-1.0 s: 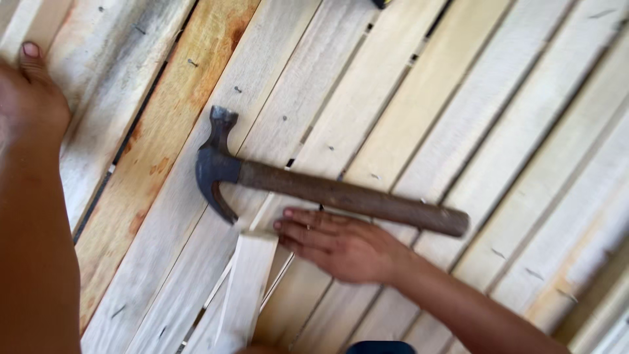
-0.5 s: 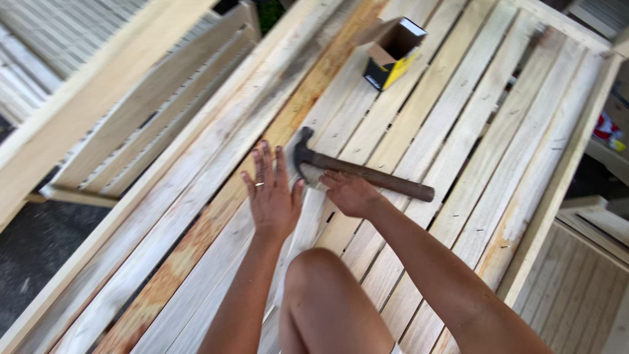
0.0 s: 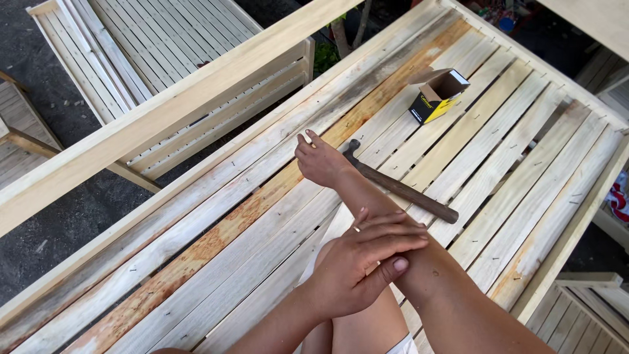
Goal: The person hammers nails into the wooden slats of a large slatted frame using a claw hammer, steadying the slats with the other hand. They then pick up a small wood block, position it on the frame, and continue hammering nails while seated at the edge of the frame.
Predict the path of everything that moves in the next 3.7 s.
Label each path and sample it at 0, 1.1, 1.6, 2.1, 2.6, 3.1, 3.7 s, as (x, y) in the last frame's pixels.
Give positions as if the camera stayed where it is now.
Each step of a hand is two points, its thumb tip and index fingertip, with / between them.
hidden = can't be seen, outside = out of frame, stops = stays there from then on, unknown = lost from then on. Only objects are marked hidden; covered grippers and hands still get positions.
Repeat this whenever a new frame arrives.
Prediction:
small pale wood block: (330, 236) (339, 212) (260, 194) (228, 230) (261, 228) (262, 231) (257, 235)
claw hammer with wooden handle: (395, 186) (395, 186) (395, 186) (387, 187) (381, 186) (381, 186) (396, 198)
left hand: (406, 268)/(417, 240) (331, 228)/(323, 217) (277, 210)/(259, 198) (246, 223)/(219, 215) (262, 211)/(231, 211) (269, 224)/(238, 216) (321, 196)/(309, 176)
right hand: (308, 168)/(306, 156) (364, 215)/(354, 202) (353, 183)/(360, 161) (362, 182)/(372, 171) (353, 219)/(344, 206) (390, 217)/(382, 202) (437, 226)/(447, 217)

